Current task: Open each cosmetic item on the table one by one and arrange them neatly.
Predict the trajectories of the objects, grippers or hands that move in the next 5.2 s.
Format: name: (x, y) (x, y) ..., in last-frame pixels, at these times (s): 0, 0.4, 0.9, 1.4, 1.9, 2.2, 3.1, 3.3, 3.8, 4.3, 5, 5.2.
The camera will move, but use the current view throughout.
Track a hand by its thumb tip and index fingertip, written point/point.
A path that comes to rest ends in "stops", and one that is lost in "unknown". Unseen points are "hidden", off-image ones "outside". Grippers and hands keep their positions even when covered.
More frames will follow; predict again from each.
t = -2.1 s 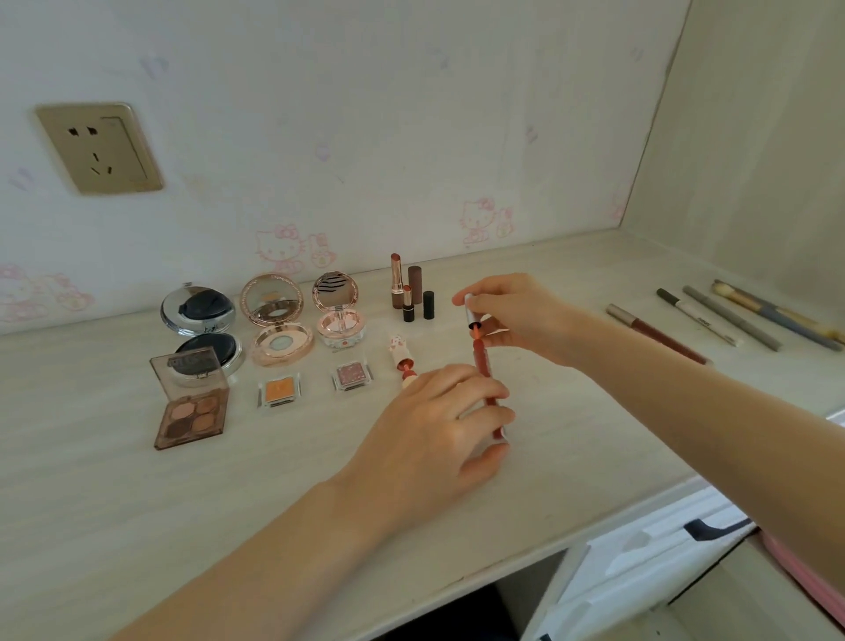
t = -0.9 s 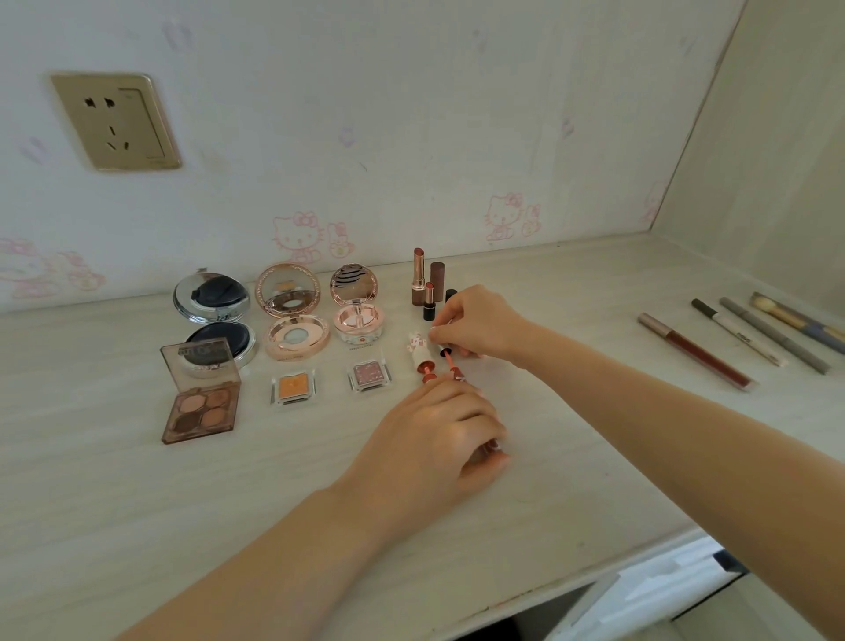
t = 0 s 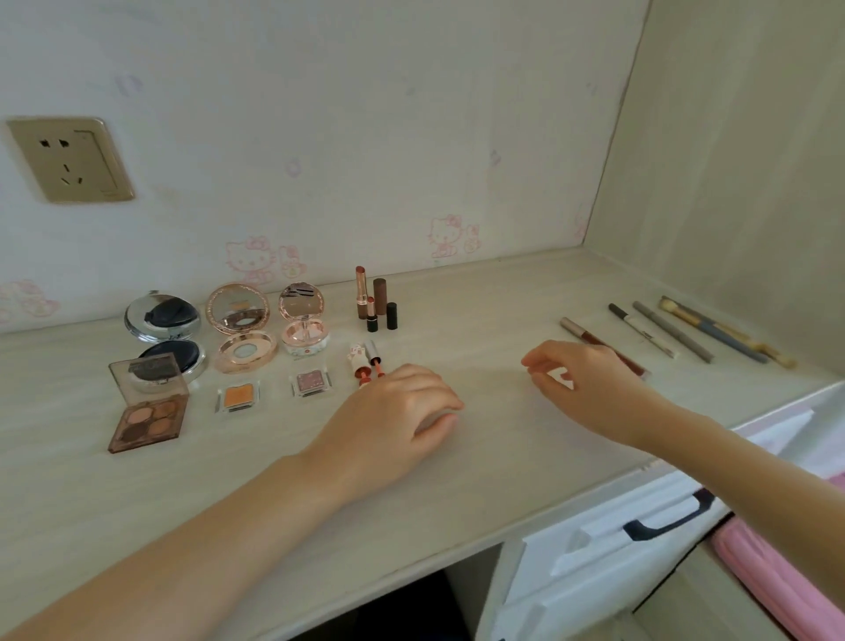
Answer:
brown lip gloss with rose-gold cap: (601, 345) (601, 345) (593, 339) (582, 343) (491, 321) (403, 323) (234, 435) (225, 451) (217, 449) (214, 452) (224, 449) (217, 448)
left hand: (452, 411)/(459, 408) (544, 357)/(550, 356) (548, 323)/(582, 313) (551, 330)/(563, 332) (461, 300)/(458, 283) (393, 311)/(401, 303) (247, 445)/(262, 418) (231, 464)/(235, 433) (217, 459)/(219, 442) stops
right hand: (534, 373)/(520, 363) (620, 356)/(603, 351) (613, 347)/(609, 330) (609, 349)/(594, 342) (514, 338)/(513, 334) (419, 337)/(425, 339) (268, 413)/(255, 418) (268, 438)/(255, 422) (265, 444)/(254, 429) (254, 434)/(252, 419) (273, 443)/(262, 445) (260, 440)/(269, 433)

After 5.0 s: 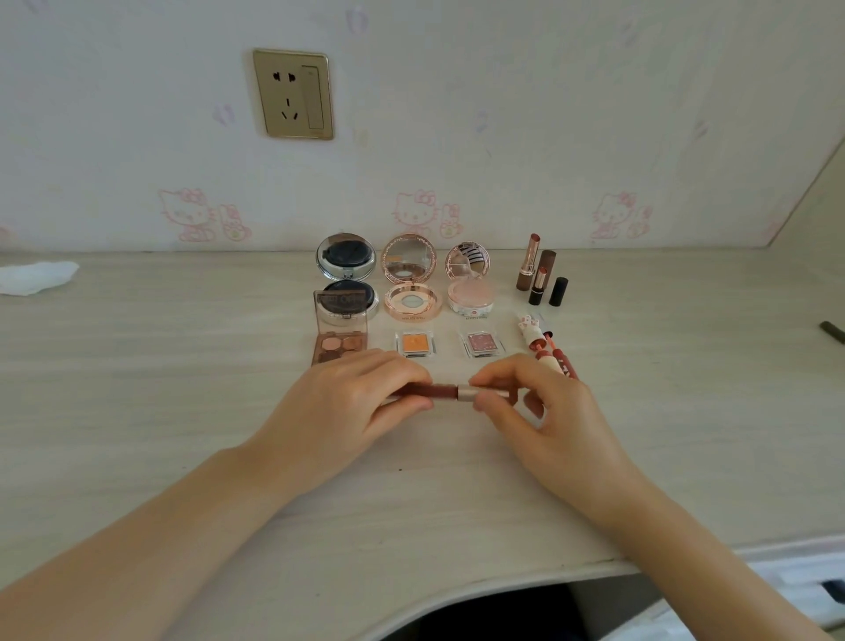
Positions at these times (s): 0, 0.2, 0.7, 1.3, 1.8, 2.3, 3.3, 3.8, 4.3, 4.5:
brown lip gloss with rose-gold cap: (438, 391) (436, 389) (438, 385) (447, 367) (513, 359) (671, 364) (618, 343) (609, 344) (641, 342) (657, 345)
left hand: (430, 398)/(426, 385) (430, 396)/(427, 381) (426, 390)/(423, 377) (413, 385)/(429, 356) (449, 391)/(475, 377) (642, 459)/(653, 409) (647, 433)/(640, 413) (653, 434)/(631, 424) (649, 436)/(633, 419) (652, 434)/(638, 414)
right hand: (477, 396)/(471, 395) (477, 390)/(482, 385) (473, 397)/(479, 374) (527, 356)/(516, 345) (579, 325)/(569, 309) (635, 291)/(616, 286) (563, 308)/(554, 308) (554, 312)/(546, 313) (567, 305)/(562, 310) (615, 326)/(602, 315)

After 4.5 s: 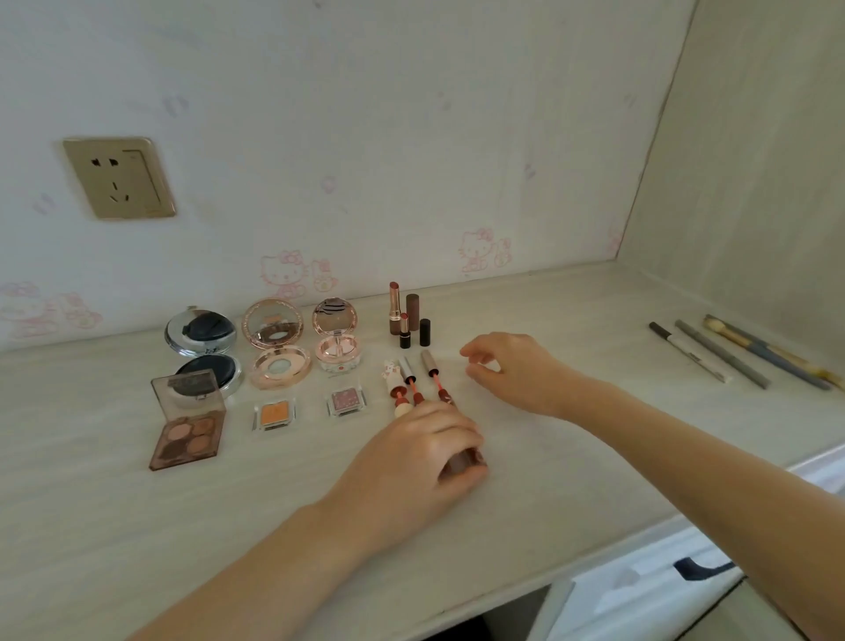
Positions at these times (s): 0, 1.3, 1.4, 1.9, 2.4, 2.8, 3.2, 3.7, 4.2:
brown lip gloss with rose-gold cap: (445, 397) (438, 372) stops
gray eyeliner pen: (722, 354) (722, 354) (733, 356) (739, 355) (675, 323) (544, 340) (422, 413) (314, 396) (300, 404)
left hand: (490, 468)/(484, 448) (695, 335)/(706, 327) (702, 329)/(716, 322) (722, 339)/(720, 346) (655, 313)/(649, 318) (536, 338)/(525, 336) (410, 422)/(409, 414) (322, 380)/(335, 376) (263, 392)/(278, 378)
right hand: (468, 362)/(461, 351) (749, 361)/(746, 355) (749, 358)/(751, 358) (767, 356)/(766, 370) (708, 321)/(702, 329) (564, 335)/(557, 346) (440, 407)/(431, 409) (364, 427)/(357, 420) (361, 424)/(348, 423)

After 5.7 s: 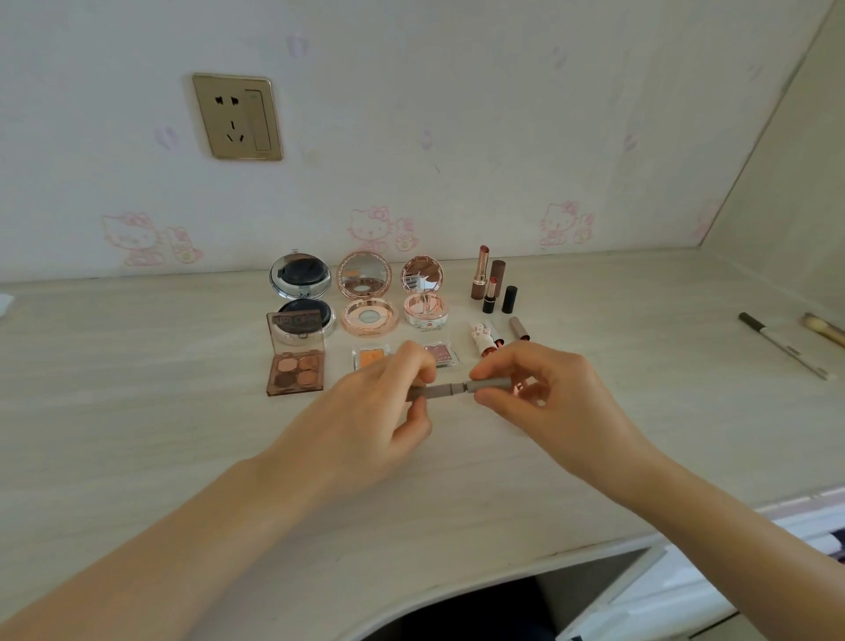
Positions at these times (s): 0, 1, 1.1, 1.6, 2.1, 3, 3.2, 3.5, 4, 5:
gray eyeliner pen: (430, 391) (496, 395) (528, 388) (572, 327) (582, 420) (567, 394) (571, 396) (576, 406) (570, 388) (570, 388)
gray eyeliner cap: (491, 383) (584, 351) (595, 347) (605, 340) (600, 346) (562, 352) stops
left hand: (427, 399)/(432, 383) (525, 394)/(530, 372) (559, 386)/(556, 365) (592, 362)/(593, 368) (613, 378)/(582, 379) (609, 423)/(584, 403) (610, 423)/(586, 401) (616, 424)/(597, 397) (655, 353)/(659, 335) (731, 317)/(744, 328)
right hand: (475, 392)/(471, 380) (584, 355)/(580, 350) (597, 349)/(592, 347) (603, 339)/(601, 336) (601, 345)/(595, 342) (561, 340)/(556, 345) (566, 339)/(554, 343) (580, 342)/(565, 338) (728, 353)/(710, 349) (820, 351)/(800, 339)

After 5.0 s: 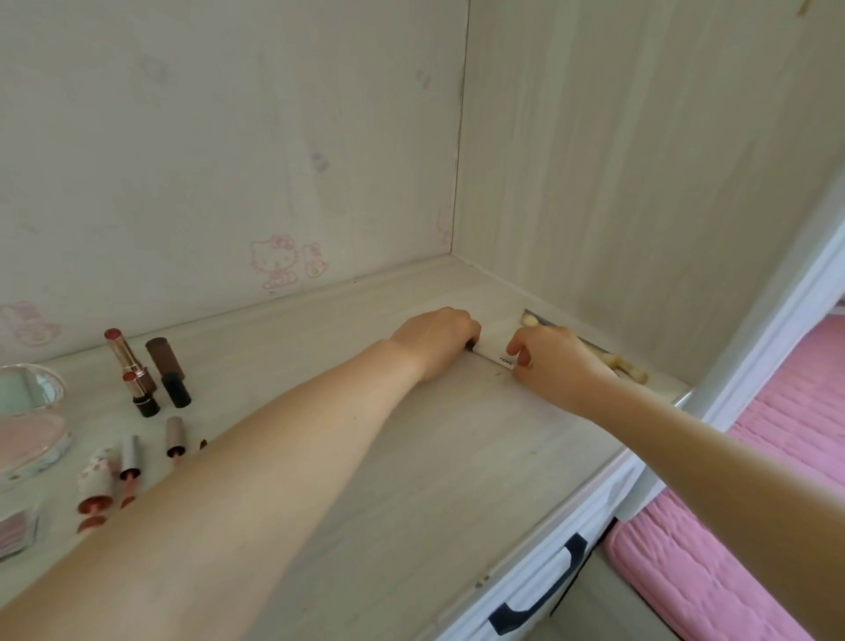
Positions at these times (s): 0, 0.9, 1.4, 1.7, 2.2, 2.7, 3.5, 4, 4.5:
white eyeliner pen: (490, 357) (330, 392) (7, 473) outside outside outside outside outside outside
dark eyeliner cap: (470, 345) (273, 375) outside outside outside outside outside outside outside
left hand: (452, 337)/(469, 344) (289, 383)/(289, 367) outside/(25, 425) outside outside outside outside outside outside
right hand: (522, 359)/(510, 346) (377, 397)/(367, 384) (88, 493)/(104, 463) outside outside outside outside outside outside

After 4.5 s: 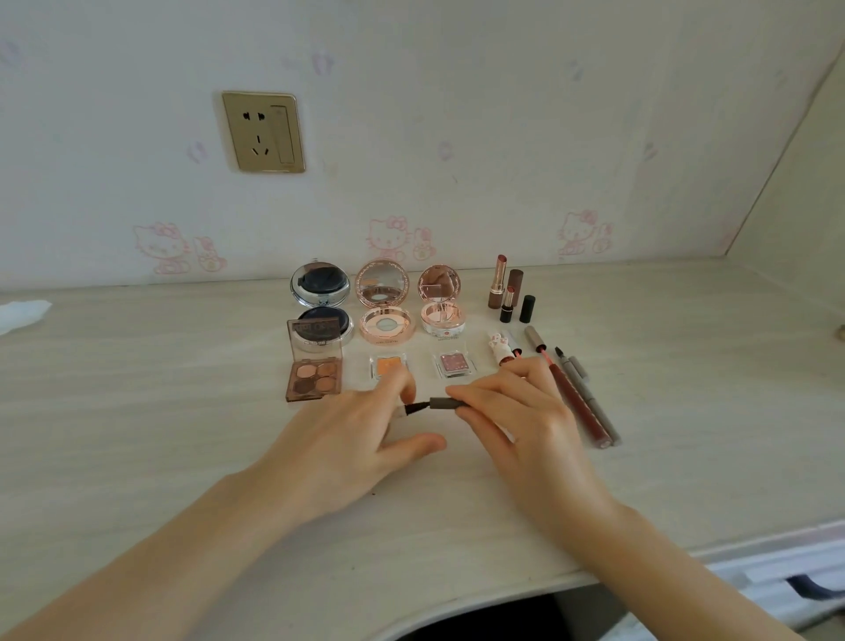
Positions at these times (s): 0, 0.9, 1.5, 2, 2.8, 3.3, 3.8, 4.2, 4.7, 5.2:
white eyeliner pen: (400, 412) (497, 355) (615, 385) (614, 392) (596, 399) (597, 394) (579, 357) stops
dark eyeliner cap: (446, 403) (581, 353) (665, 350) (636, 357) (601, 360) stops
left hand: (444, 432)/(409, 403) (497, 373)/(519, 375) (686, 419)/(648, 346) (679, 422)/(643, 357) (658, 409)/(626, 376) (656, 397)/(633, 368) (708, 354)/(706, 353) (814, 360)/(820, 361) outside outside
right hand: (461, 402)/(455, 384) (586, 365)/(580, 347) (668, 360)/(657, 329) (637, 357)/(630, 340) (599, 356)/(592, 341) (621, 358)/(609, 345) (748, 364)/(727, 347) outside outside outside

